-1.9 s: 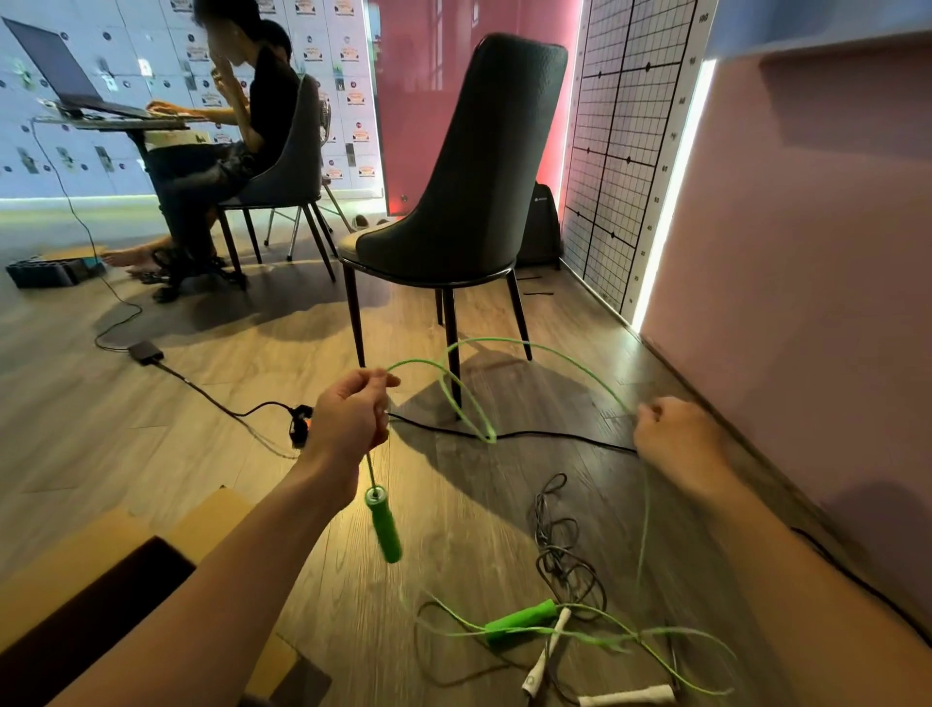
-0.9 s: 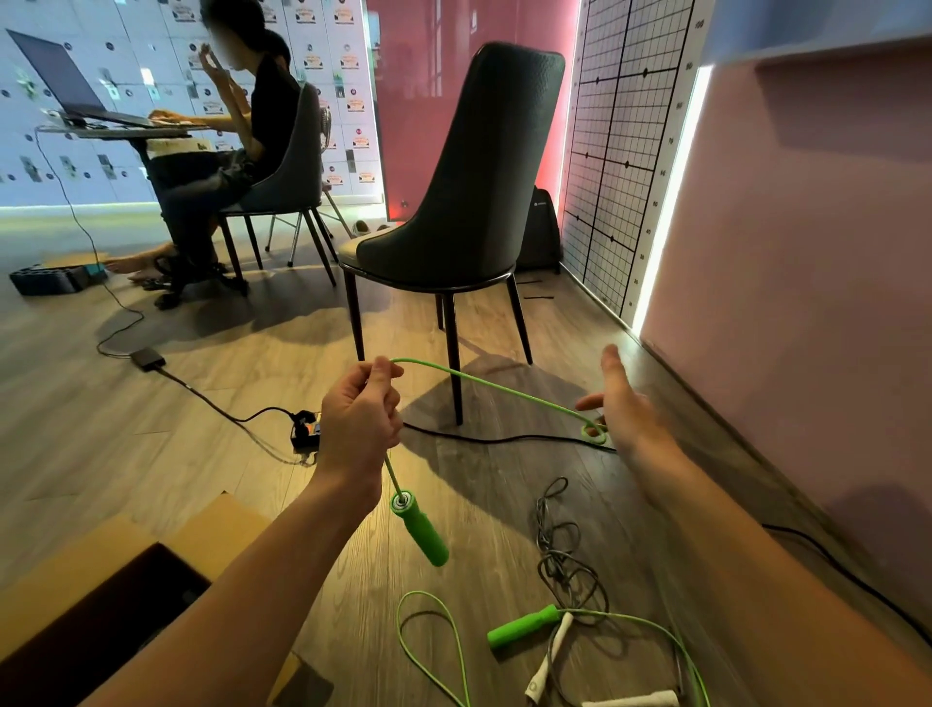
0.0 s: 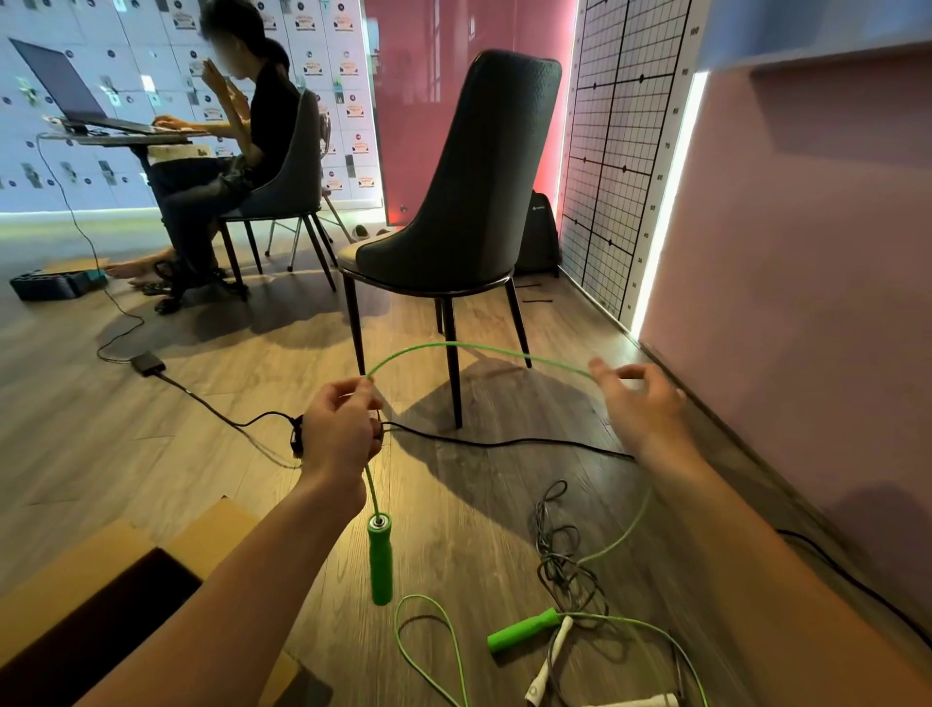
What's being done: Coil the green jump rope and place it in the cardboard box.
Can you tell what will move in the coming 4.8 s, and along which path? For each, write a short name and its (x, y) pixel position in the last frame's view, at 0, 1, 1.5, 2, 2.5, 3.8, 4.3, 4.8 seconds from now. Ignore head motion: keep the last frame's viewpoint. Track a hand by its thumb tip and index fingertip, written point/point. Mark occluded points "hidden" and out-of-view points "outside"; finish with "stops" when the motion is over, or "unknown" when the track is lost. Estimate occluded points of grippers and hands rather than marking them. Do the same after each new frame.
green jump rope: (481, 348) (466, 423) (376, 397) (458, 421) (419, 407) (458, 435) (347, 383) (465, 459)
left hand: (373, 384)/(382, 381) (483, 452)/(465, 474) (319, 351)/(332, 358) (463, 411)/(470, 467) (408, 372)/(434, 381) (451, 393)/(486, 414) (322, 359)/(343, 343) (471, 421)/(493, 467)
right hand: (585, 365)/(600, 381) (643, 333)/(616, 338) (494, 460)/(520, 503) (521, 382)/(504, 393) (501, 411)/(515, 447) (510, 399)/(524, 438) (481, 470)/(501, 500) (501, 405)/(502, 410)

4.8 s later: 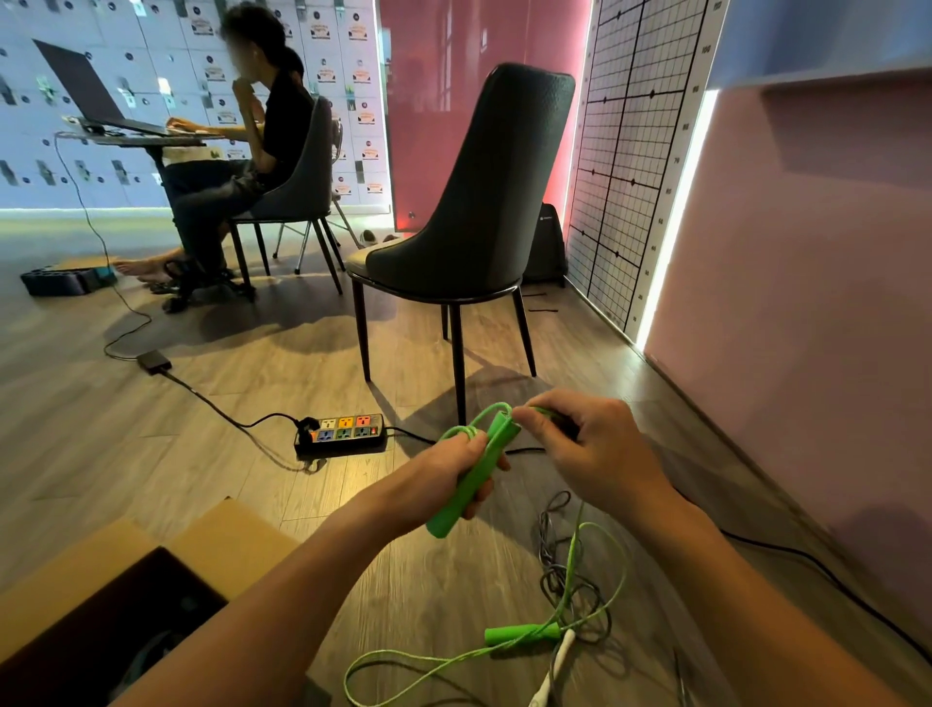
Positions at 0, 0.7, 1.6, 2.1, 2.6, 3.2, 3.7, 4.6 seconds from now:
green jump rope: (478, 466) (426, 395) (442, 435) (463, 443) (369, 392) (352, 397) (364, 397) (380, 396)
left hand: (485, 429)/(505, 475) (410, 369)/(437, 366) (455, 423)/(466, 454) (466, 385)/(493, 424) (340, 365)/(362, 362) (312, 374)/(335, 367) (324, 372)/(348, 367) (353, 366)/(374, 366)
right hand: (516, 414)/(516, 419) (508, 439)/(518, 480) (490, 456)/(485, 461) (534, 408)/(550, 457) (491, 470)/(496, 509) (499, 466)/(478, 483) (502, 469)/(474, 476) (467, 482)/(461, 490)

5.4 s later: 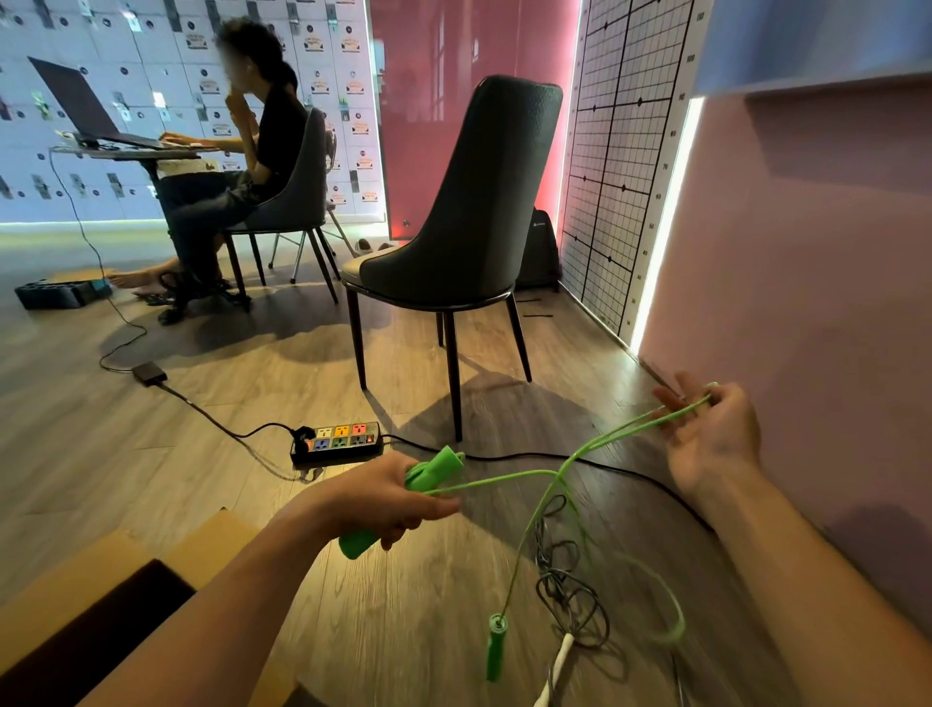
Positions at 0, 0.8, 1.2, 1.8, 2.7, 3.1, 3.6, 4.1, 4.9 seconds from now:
green jump rope: (434, 475) (424, 497) (437, 523) (429, 419) (418, 493) (444, 482) (433, 475) (441, 492) (437, 504)
left hand: (460, 505)/(433, 509) (458, 459)/(437, 509) (478, 458)/(456, 523) (399, 371)/(423, 370) (424, 467)/(419, 515) (464, 458)/(443, 497) (454, 429)/(445, 486) (480, 460)/(453, 505) (465, 457)/(449, 522)
right hand: (702, 392)/(689, 382) (453, 497)/(453, 460) (486, 454)/(477, 453) (517, 457)/(485, 457) (676, 353)/(638, 367) (650, 425)/(632, 440) (470, 505)/(467, 452) (481, 453)/(466, 461) (583, 390)/(612, 443)

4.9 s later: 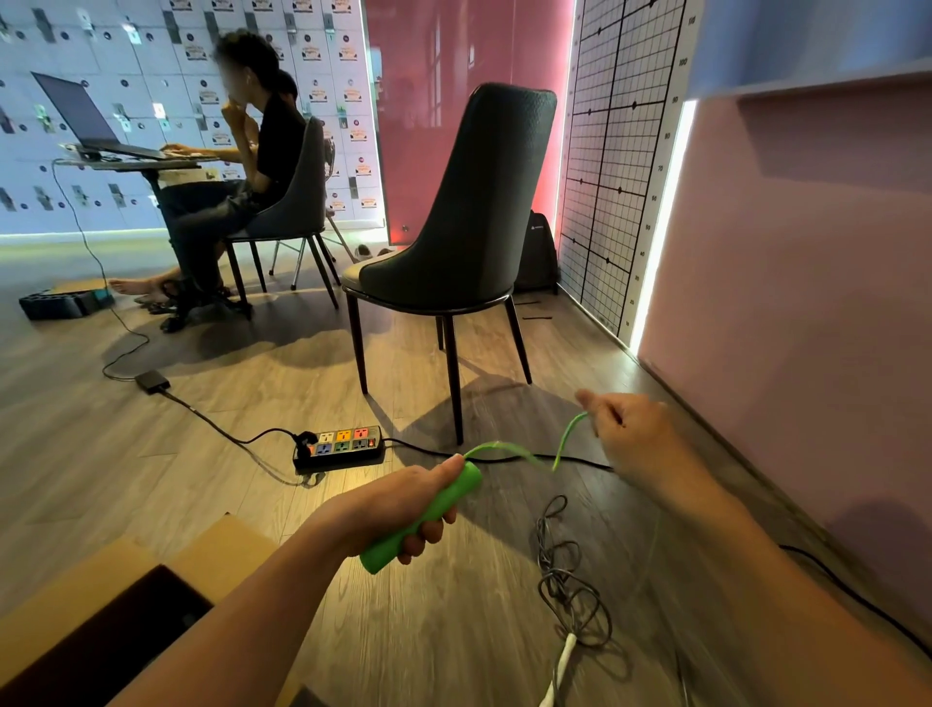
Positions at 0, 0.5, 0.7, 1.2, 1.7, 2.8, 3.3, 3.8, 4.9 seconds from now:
green jump rope: (437, 503) (412, 408) (381, 402) (427, 442) (474, 466) (480, 474) (410, 391) (417, 419) (367, 398)
left hand: (464, 457)/(449, 521) (394, 374)/(416, 377) (351, 377)/(373, 376) (445, 430)/(456, 453) (473, 400)/(511, 439) (488, 417)/(515, 481) (367, 359)/(408, 359) (428, 402)/(445, 431) (337, 363)/(376, 367)
right hand: (578, 389)/(607, 441) (546, 431)/(564, 478) (513, 457)/(536, 507) (511, 434)/(496, 445) (540, 411)/(535, 433) (534, 404)/(529, 408) (487, 461)/(499, 503) (510, 444)/(506, 457) (482, 488)/(508, 518)

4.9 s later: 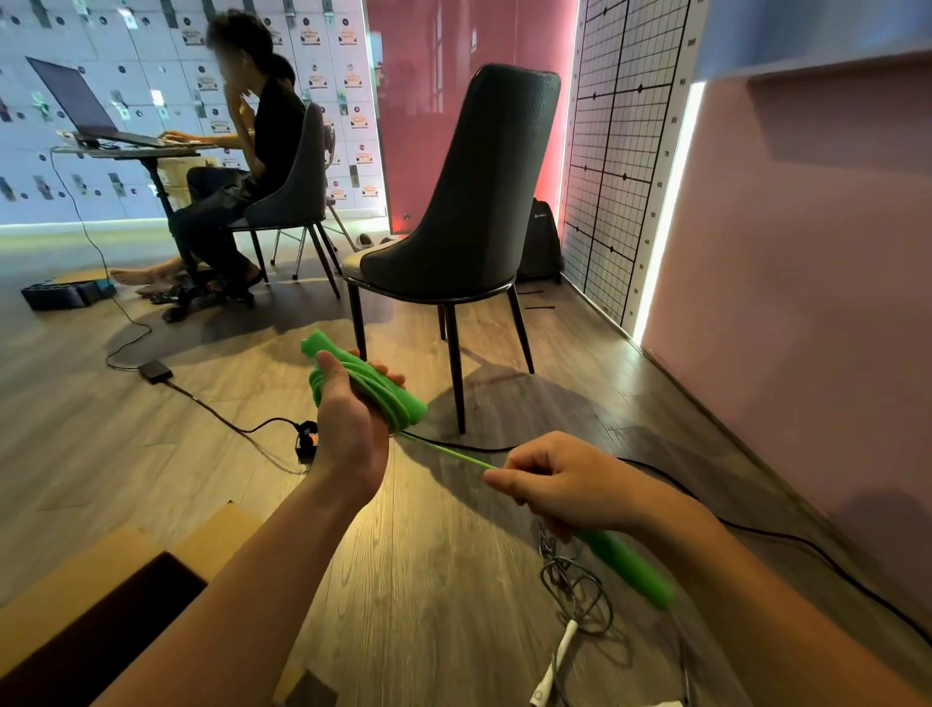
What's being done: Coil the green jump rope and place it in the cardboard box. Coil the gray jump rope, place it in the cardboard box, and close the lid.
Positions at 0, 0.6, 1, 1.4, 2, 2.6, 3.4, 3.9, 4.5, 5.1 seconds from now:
green jump rope: (367, 386) (483, 461) (489, 476) (454, 468) (395, 483) (184, 523) outside outside outside outside
left hand: (337, 351)/(376, 355) (482, 390)/(506, 468) (518, 423)/(507, 468) (473, 400)/(466, 420) (398, 437)/(410, 452) (185, 489)/(191, 444) outside/(67, 692) outside outside (155, 666)/(148, 652)
right hand: (484, 477)/(510, 507) (502, 413)/(514, 411) (493, 371)/(484, 396) (465, 355)/(468, 393) (395, 371)/(407, 374) (206, 438)/(205, 442) (109, 688)/(84, 683) outside outside (218, 606)/(220, 607)

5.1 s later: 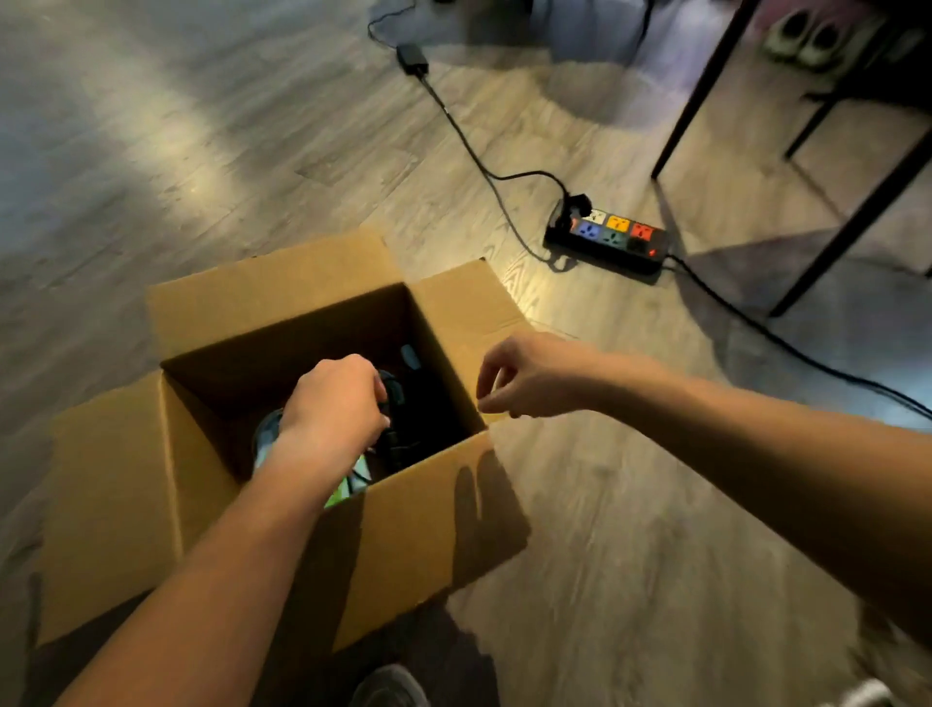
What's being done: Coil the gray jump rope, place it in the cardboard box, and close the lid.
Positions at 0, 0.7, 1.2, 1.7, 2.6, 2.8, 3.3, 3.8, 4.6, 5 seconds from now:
gray jump rope with white handles: (871, 678) (913, 632) outside outside hidden outside outside hidden hidden hidden
left hand: (388, 418)/(384, 396) outside/(811, 680) (845, 651)/(805, 651) outside unknown
right hand: (478, 402)/(477, 401) outside outside outside unknown

